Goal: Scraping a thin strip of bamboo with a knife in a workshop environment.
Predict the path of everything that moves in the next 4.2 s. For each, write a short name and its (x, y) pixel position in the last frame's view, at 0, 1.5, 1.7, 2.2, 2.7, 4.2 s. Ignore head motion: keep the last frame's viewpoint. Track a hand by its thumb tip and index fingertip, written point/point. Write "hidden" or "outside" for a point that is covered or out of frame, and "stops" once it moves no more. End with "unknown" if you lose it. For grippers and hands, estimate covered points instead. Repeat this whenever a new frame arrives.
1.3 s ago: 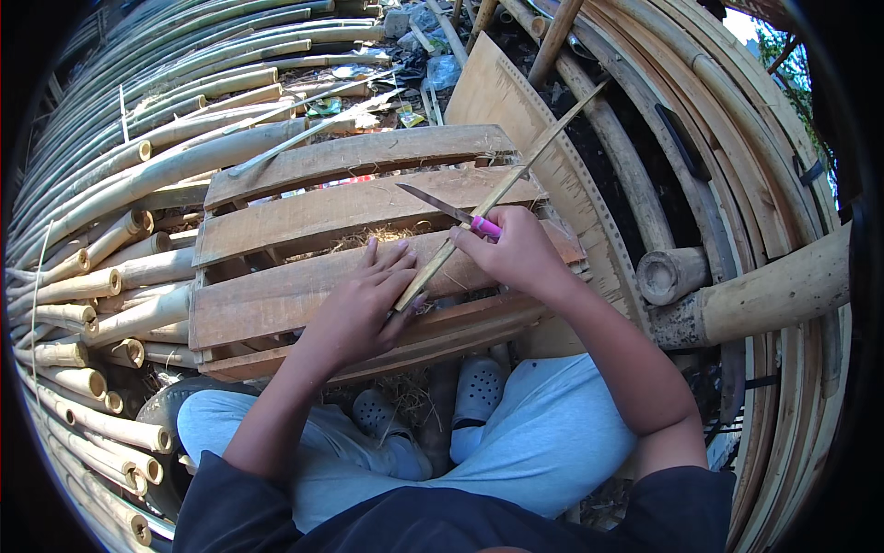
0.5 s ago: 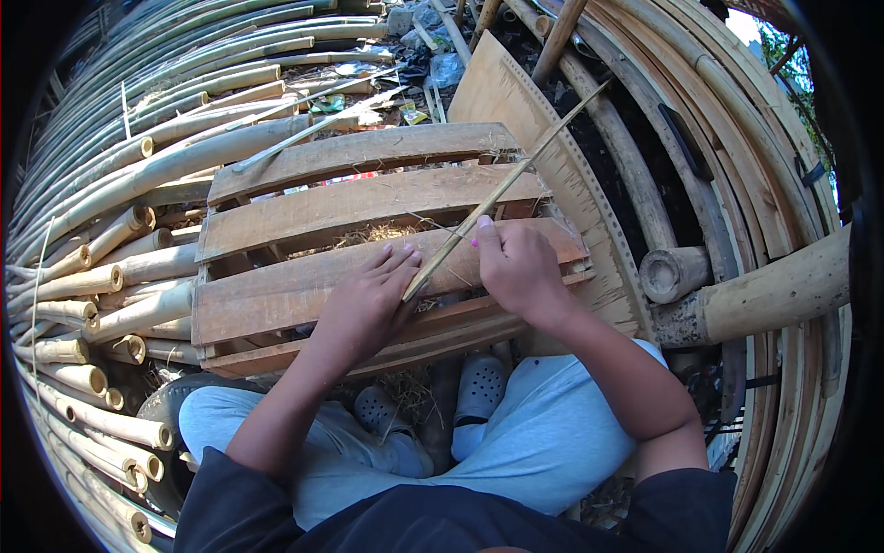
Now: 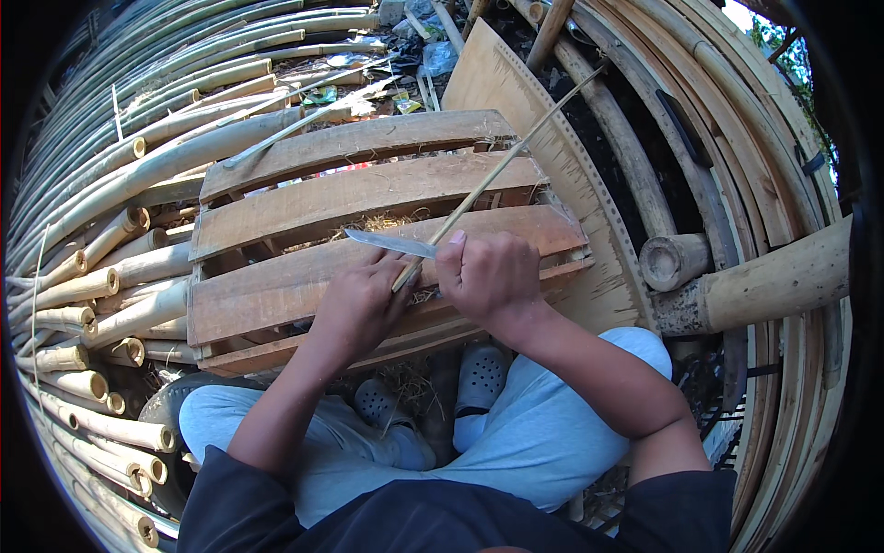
pink-handled knife: (431, 252) (480, 184) (443, 238) (437, 249) (442, 240) (476, 175)
right hand: (459, 231)/(473, 264) (497, 177)/(509, 205) (473, 205)/(487, 232) (453, 227)/(470, 249) (454, 220)/(469, 244) (480, 184)/(495, 212)

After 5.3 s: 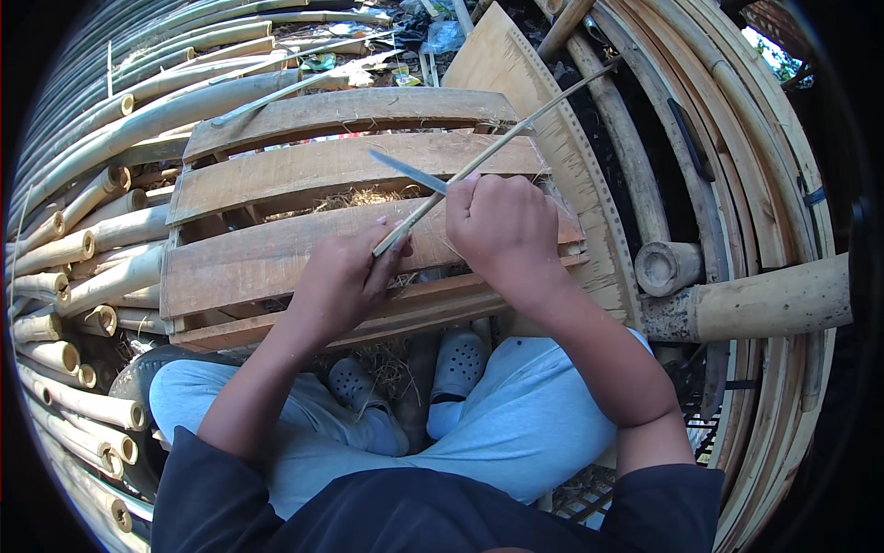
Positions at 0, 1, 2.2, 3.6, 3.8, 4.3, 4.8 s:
pink-handled knife: (443, 187) (445, 181) (422, 223) (458, 178) (488, 150) (494, 144) (526, 132)
left hand: (401, 247)/(407, 237) (393, 227)/(404, 244) (394, 237)/(403, 243) stops
right hand: (460, 183)/(475, 215) (474, 168)/(481, 196) (435, 206)/(451, 228) (481, 166)/(490, 196) (507, 144)/(514, 178) (517, 144)/(523, 176) (538, 136)/(541, 164)

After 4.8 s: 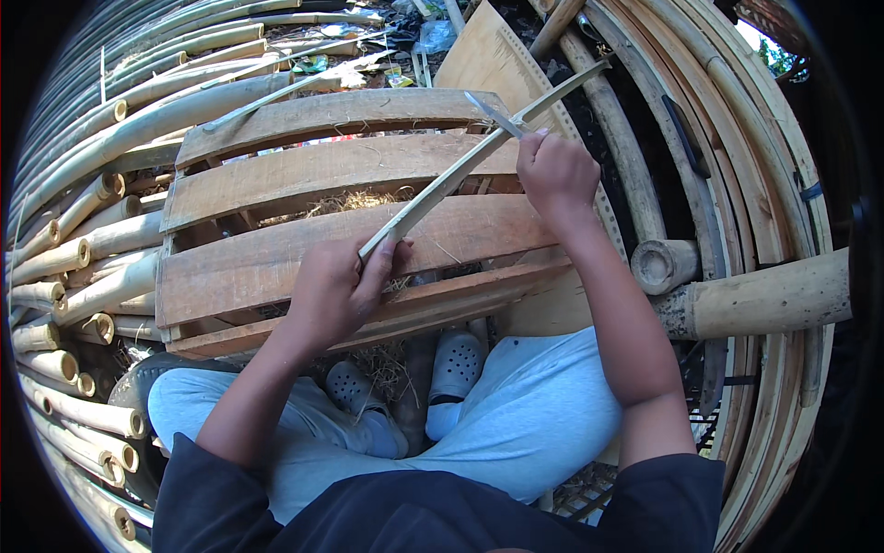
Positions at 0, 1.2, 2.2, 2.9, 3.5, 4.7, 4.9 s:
thin bamboo strip: (474, 156) (440, 136) (446, 139) stops
pink-handled knife: (518, 133) (530, 152) (525, 126) (542, 129) (576, 189) (477, 182) (549, 181)
left hand: (391, 246)/(401, 248) (316, 193)/(361, 195) (330, 201)/(370, 200) (331, 200)/(372, 200) (331, 200)/(373, 216) unknown
right hand: (531, 137)/(534, 165) (543, 169)/(543, 160) (535, 139)/(534, 132) (565, 142)/(563, 134) (590, 193)/(603, 191) (492, 198)/(506, 201) (549, 194)/(562, 203)

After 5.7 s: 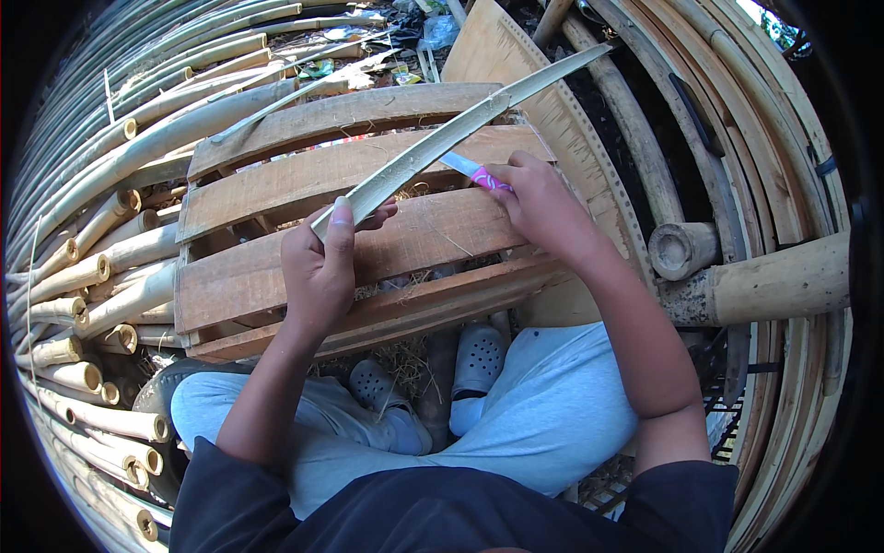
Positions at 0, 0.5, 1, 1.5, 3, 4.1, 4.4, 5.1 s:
pink-handled knife: (477, 173) (503, 163) (488, 168) (491, 181) (532, 149) (491, 161) (515, 144) (511, 168)
right hand: (500, 182)/(497, 175) (531, 180)/(532, 176) (518, 191)/(519, 196) (500, 177)/(519, 180) (540, 155)/(552, 162) (494, 167)/(510, 170) (517, 149)/(534, 157) (516, 175)/(537, 182)

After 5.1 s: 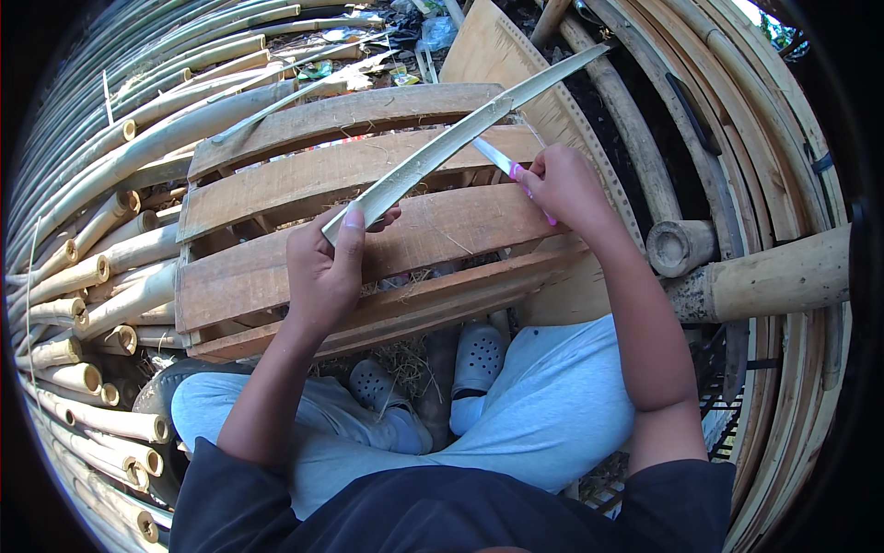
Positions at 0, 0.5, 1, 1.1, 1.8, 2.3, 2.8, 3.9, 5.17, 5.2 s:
thin bamboo strip: (457, 135) (463, 135) (464, 135) (467, 135) (489, 156) (495, 150) (491, 150) (486, 153) (478, 143) (476, 147)
pink-handled knife: (512, 169) (544, 167) (573, 173) (583, 167) (508, 141) (463, 171) (453, 177) (450, 185) (452, 173) (441, 186)
left hand: (357, 207)/(388, 206) (365, 208)/(393, 208) (366, 209)/(394, 208) (372, 210)/(397, 210) (413, 251)/(422, 225) (415, 256)/(424, 243) (408, 249)/(424, 251) (408, 249)/(424, 245) (397, 240)/(416, 232) (395, 239)/(415, 231)
right hand: (517, 176)/(537, 183) (543, 179)/(561, 187) (582, 174)/(597, 179) (588, 165)/(605, 172) (506, 153)/(513, 163) (461, 201)/(478, 198) (459, 197)/(471, 194) (452, 202)/(467, 201) stops

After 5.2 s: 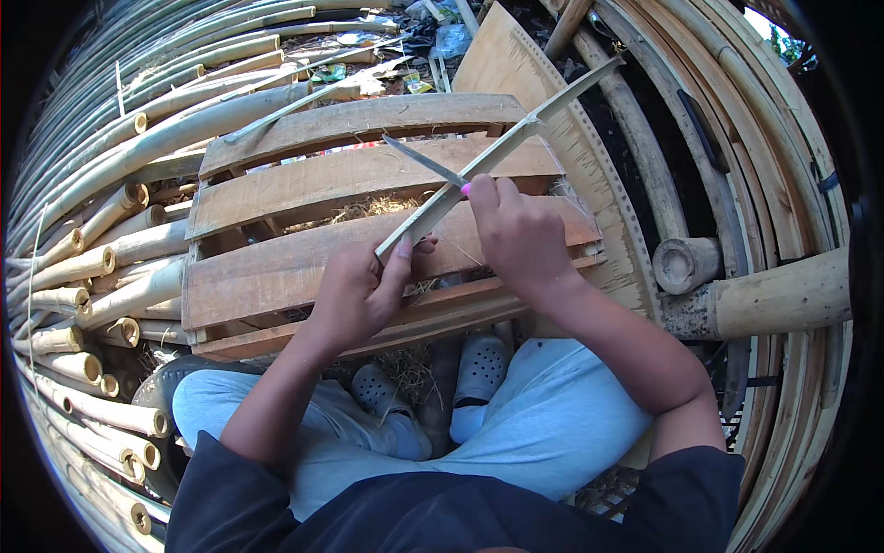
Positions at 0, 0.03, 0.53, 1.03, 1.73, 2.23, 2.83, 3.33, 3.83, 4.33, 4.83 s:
pink-handled knife: (463, 185) (452, 198) (438, 221) (503, 148) (459, 199) (471, 178) (443, 212) (473, 170) (465, 173) (469, 173) (508, 136)
right hand: (456, 213)/(476, 213) (459, 208)/(480, 209) (452, 214)/(467, 211) (495, 166)/(511, 171) (467, 209)/(482, 205) (465, 195)/(481, 194) (477, 187)/(489, 187) (463, 200)/(477, 198) (474, 185)/(488, 183) (476, 179)/(492, 179) (511, 144)/(527, 149)

